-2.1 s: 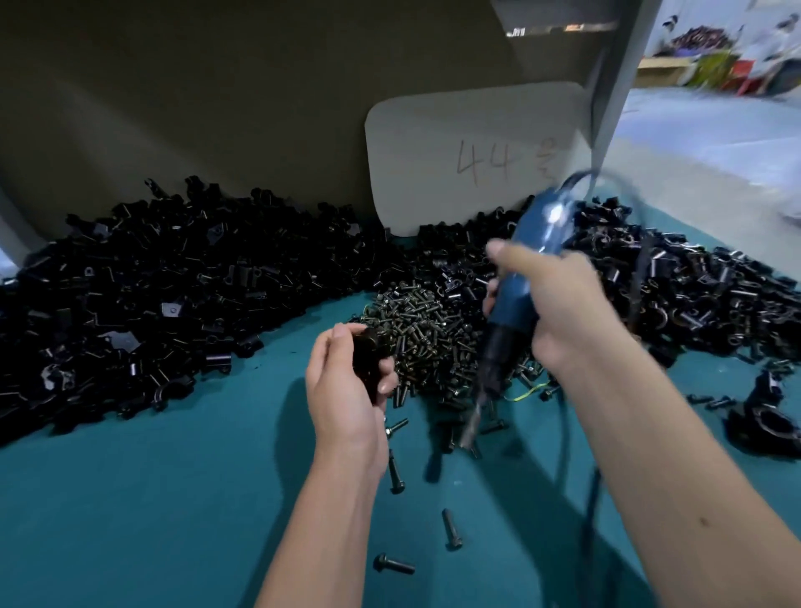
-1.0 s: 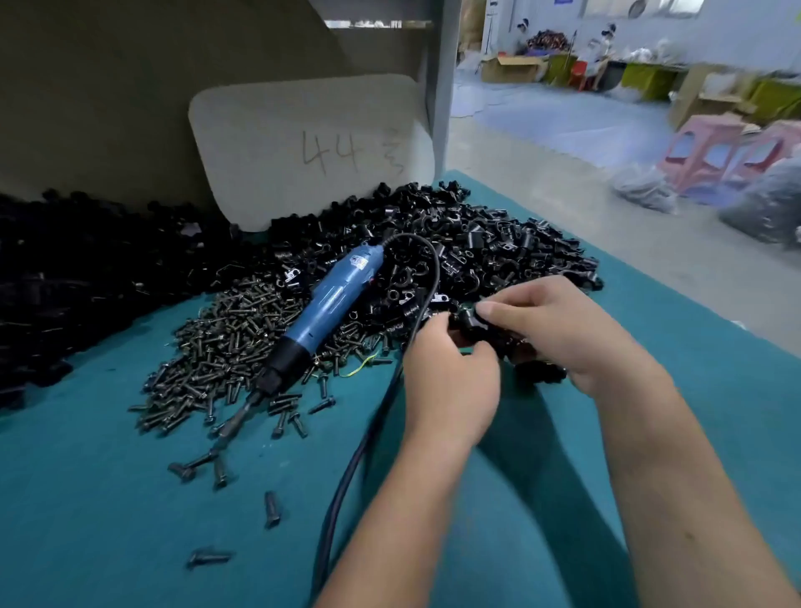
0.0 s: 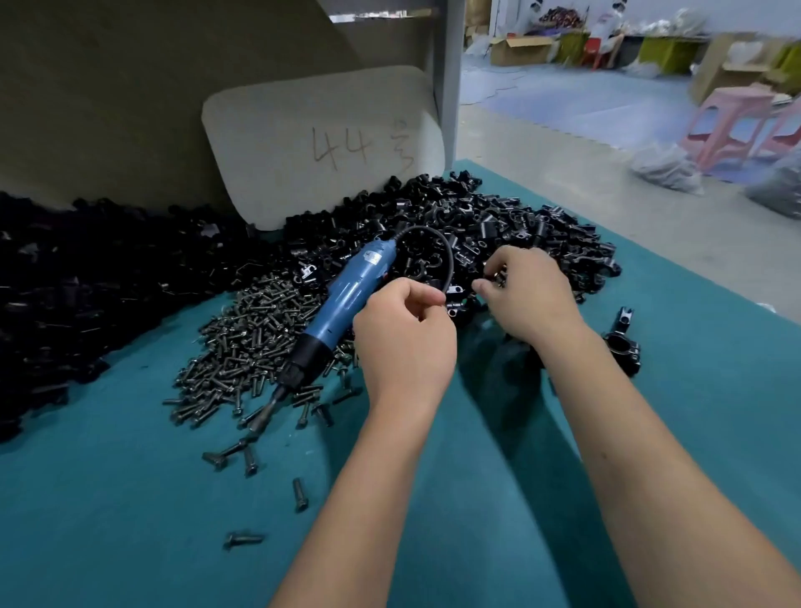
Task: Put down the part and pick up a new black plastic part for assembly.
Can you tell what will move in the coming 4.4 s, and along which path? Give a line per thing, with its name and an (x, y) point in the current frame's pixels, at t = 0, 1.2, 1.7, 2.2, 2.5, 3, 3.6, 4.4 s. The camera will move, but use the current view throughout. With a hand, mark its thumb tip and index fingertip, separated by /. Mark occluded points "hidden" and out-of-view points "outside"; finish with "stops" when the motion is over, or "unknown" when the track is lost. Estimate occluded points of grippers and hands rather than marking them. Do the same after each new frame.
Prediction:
black clamp half with mount: hidden (168, 345) (204, 313) (257, 310) (269, 306) (249, 305) (221, 330) (263, 317)
curved black clamp half: (497, 276) (246, 320) (276, 262) (312, 265) (295, 267) (280, 271) (289, 271) (278, 300)
left hand: (428, 313)/(446, 304) (160, 350)/(176, 334) (147, 267)/(205, 275) (259, 316)/(246, 291) (280, 336)/(268, 295) (260, 321)/(248, 290) (252, 333)/(239, 302) (287, 317)/(261, 293)
right hand: (473, 278)/(484, 276) (216, 320)/(234, 317) (256, 263)/(256, 256) (311, 272)/(306, 250) (299, 284)/(289, 251) (285, 288)/(282, 253) (281, 286)/(272, 245) (278, 279)/(276, 290)

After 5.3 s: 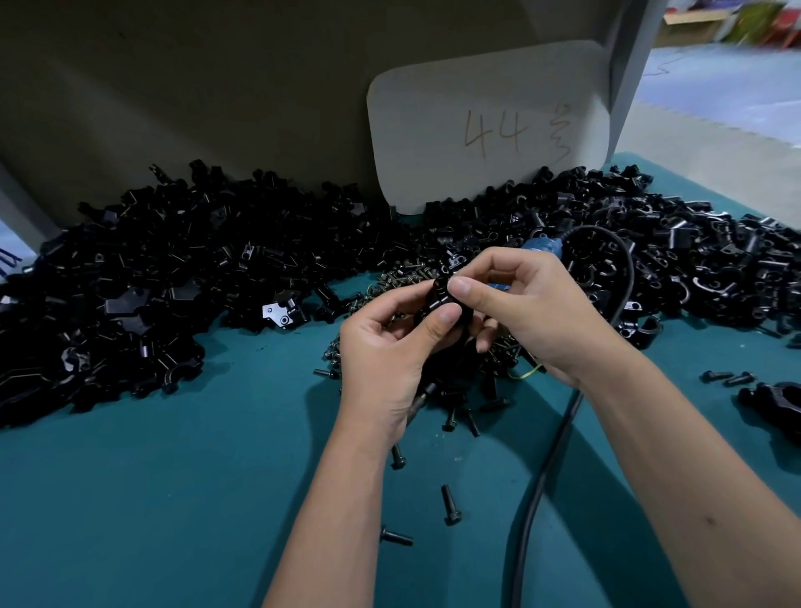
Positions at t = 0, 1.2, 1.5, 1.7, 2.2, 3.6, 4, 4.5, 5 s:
curved black clamp half: (453, 293) (435, 299) (452, 292) (451, 290) (445, 288) (443, 284) (447, 290) (438, 293) (435, 292)
dark metal screw: hidden (503, 357) (468, 276) (455, 279) (445, 276) (445, 271) (444, 274) (423, 276) (418, 279)
left hand: (454, 311)/(443, 283) (434, 300)/(420, 287) (450, 305)/(434, 283) (449, 306)/(435, 282) (444, 303)/(435, 284) (453, 295)/(432, 278) (464, 301)/(445, 279) (426, 289)/(420, 286) (454, 306)/(427, 287)
right hand: (451, 285)/(451, 293) (508, 363)/(520, 372) (485, 264)/(474, 268) (468, 268)/(461, 270) (451, 282)/(445, 277) (450, 266)/(455, 280) (447, 254)/(491, 309) (504, 418)/(507, 396) (478, 301)/(495, 292)

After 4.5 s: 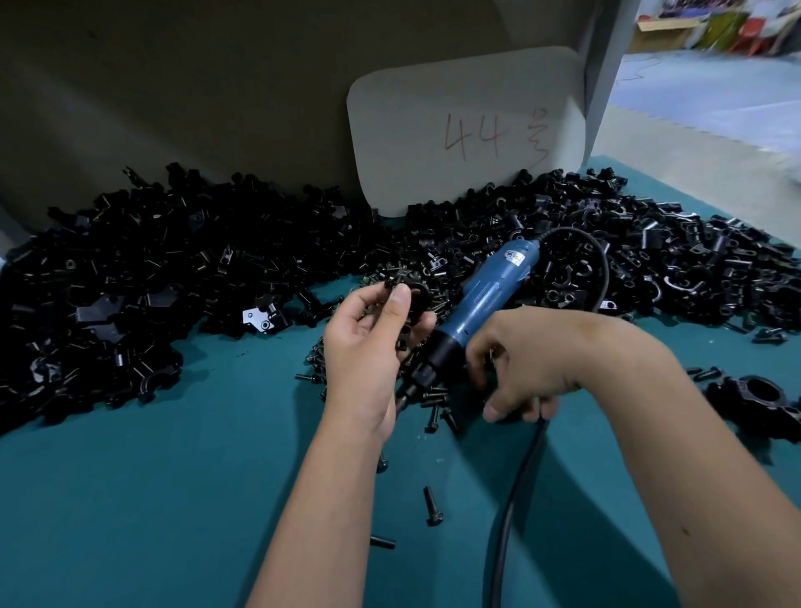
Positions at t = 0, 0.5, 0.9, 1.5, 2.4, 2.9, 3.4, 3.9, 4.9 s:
black clamp half with mount: (411, 305) (410, 306) (416, 304) (422, 294) (404, 289) (409, 294) (407, 294) (397, 309) (373, 319)
curved black clamp half: (418, 296) (415, 295) (423, 294) (432, 282) (410, 280) (415, 284) (414, 284) (407, 299) (381, 313)
dark metal screw: hidden (447, 301) (448, 279) (438, 262) (421, 255) (424, 264) (425, 264) (411, 273) hidden
left hand: (405, 291)/(400, 289) (433, 308)/(407, 289) (440, 311)/(413, 292) (449, 302)/(441, 284) (427, 294)/(420, 278) (440, 299)/(420, 277) (437, 303)/(409, 280) (419, 281)/(411, 277) (362, 284)/(377, 309)
right hand: (485, 417)/(487, 396) (457, 302)/(474, 293) (455, 282)/(463, 280) (443, 260)/(427, 263) (415, 257)/(415, 261) (430, 259)/(414, 263) (422, 255)/(423, 269) (409, 278)/(418, 279) (439, 285)/(519, 275)

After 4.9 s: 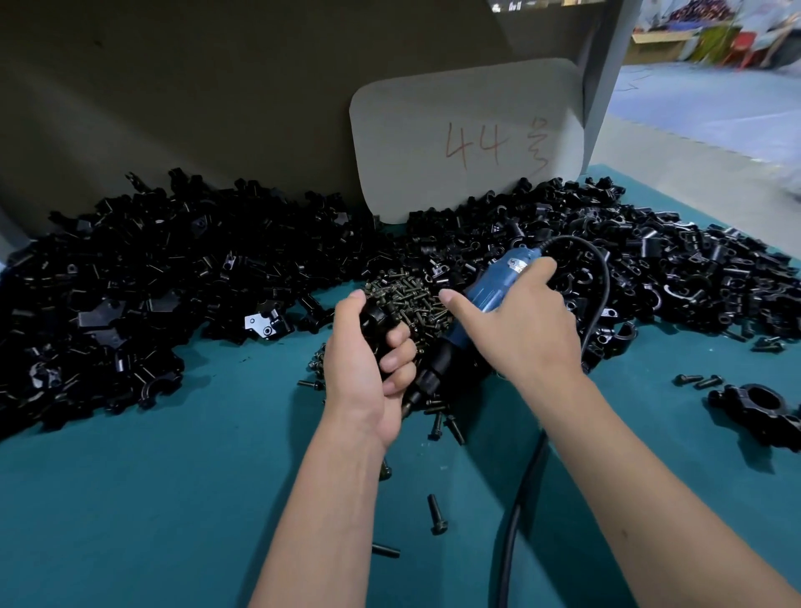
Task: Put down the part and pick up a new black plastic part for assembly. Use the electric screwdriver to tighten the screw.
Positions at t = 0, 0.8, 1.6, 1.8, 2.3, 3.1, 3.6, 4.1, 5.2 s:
blue electric screwdriver: (471, 322) (592, 243) (617, 226) (617, 226) (613, 224) (609, 221) (609, 215) (651, 215) (657, 246)
black clamp half with mount: (377, 326) (380, 327) (405, 346) (404, 345) (405, 345) (402, 345) (403, 345) (373, 331) (446, 333)
curved black clamp half: (386, 320) hidden hidden hidden hidden hidden hidden hidden (458, 338)
left hand: (366, 290)/(382, 316) (405, 311)/(395, 345) (433, 342)/(405, 370) (432, 345)/(402, 369) (432, 344)/(404, 370) (430, 345)/(402, 369) (428, 344)/(401, 370) (402, 306)/(387, 346) (448, 320)/(443, 352)
right hand: (443, 292)/(521, 283) (587, 164)/(586, 189) (572, 178)/(601, 195) (569, 189)/(597, 198) (563, 193)/(595, 201) (556, 190)/(583, 207) (558, 192)/(591, 207) (644, 118)/(655, 141) (669, 166)/(670, 197)

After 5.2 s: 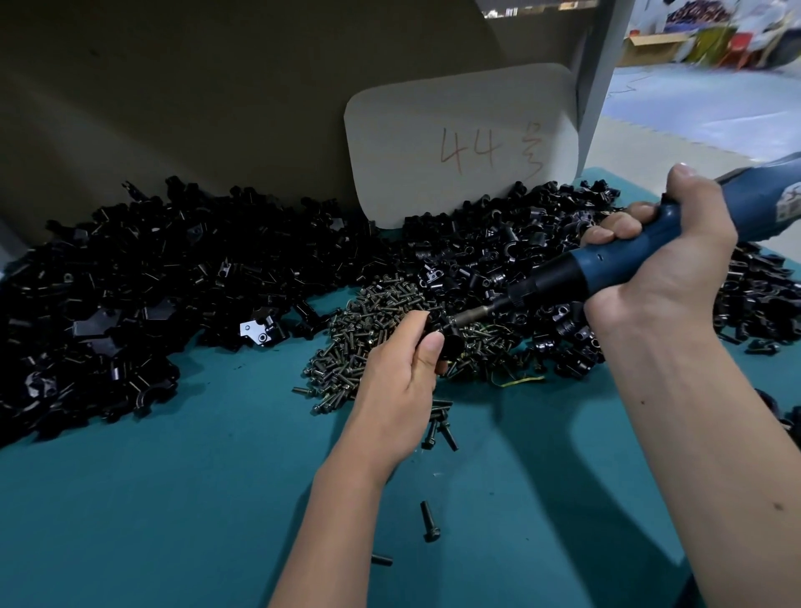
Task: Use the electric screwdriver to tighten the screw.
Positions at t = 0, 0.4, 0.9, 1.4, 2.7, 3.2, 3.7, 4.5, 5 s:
blue electric screwdriver: (645, 251) (642, 253) (637, 260) (630, 270) (616, 270) (596, 273) (627, 283) (602, 246) (599, 252)
black clamp half with mount: (438, 338) (439, 335) (442, 340) (446, 346) (445, 369) (419, 354) (359, 337) (409, 356) (409, 353)
curved black clamp half: (449, 343) (450, 337) hidden hidden hidden (429, 358) (366, 332) (417, 355) (418, 355)
left hand: (439, 326)/(435, 358) (449, 335)/(459, 333) (450, 344)/(451, 326) (456, 349)/(453, 332) (450, 346)/(447, 383) (400, 307)/(416, 357) (345, 298)/(374, 346) (391, 304)/(398, 352) (390, 305)/(386, 369)
right hand: (655, 171)/(657, 202) (644, 183)/(656, 210) (631, 207)/(648, 223) (627, 218)/(642, 234) (611, 217)/(624, 235) (616, 197)/(612, 232) (675, 207)/(658, 243) (611, 163)/(618, 198) (591, 189)/(611, 212)

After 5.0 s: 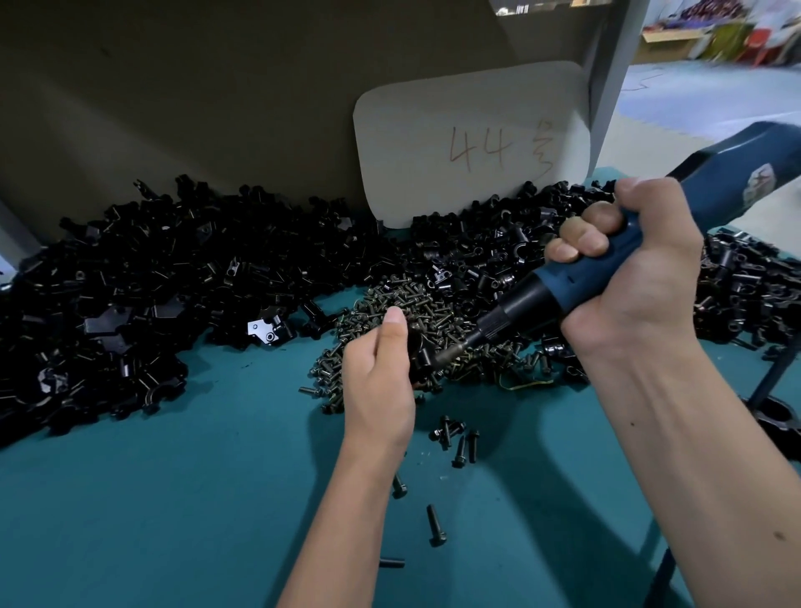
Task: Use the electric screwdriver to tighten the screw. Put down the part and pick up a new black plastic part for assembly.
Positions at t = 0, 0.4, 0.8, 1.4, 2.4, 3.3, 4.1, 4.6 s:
blue electric screwdriver: (613, 255) (605, 264) (631, 270) (487, 329) (444, 345) stops
black clamp half with mount: (417, 355) (415, 344) (343, 337) (362, 327) (592, 301) hidden (739, 408) (739, 408)
curved black clamp half: (425, 357) (424, 349) (352, 331) (369, 320) (607, 295) hidden (756, 432) (756, 432)
curved black clamp half: hidden hidden hidden hidden hidden (623, 335) (442, 290) (436, 285)
left hand: (398, 306)/(393, 370) (397, 296)/(389, 365) (326, 296)/(366, 341) (342, 299)/(366, 312) (547, 319)/(545, 290) (655, 393)/(648, 400) (314, 338)/(317, 289) (311, 320)/(300, 312)
right hand: (605, 190)/(627, 214) (638, 173)/(630, 221) (690, 174)/(656, 218) (460, 280)/(484, 272) (568, 250)/(572, 287) (622, 352)/(613, 343) (406, 285)/(423, 305) (414, 300)/(402, 276)

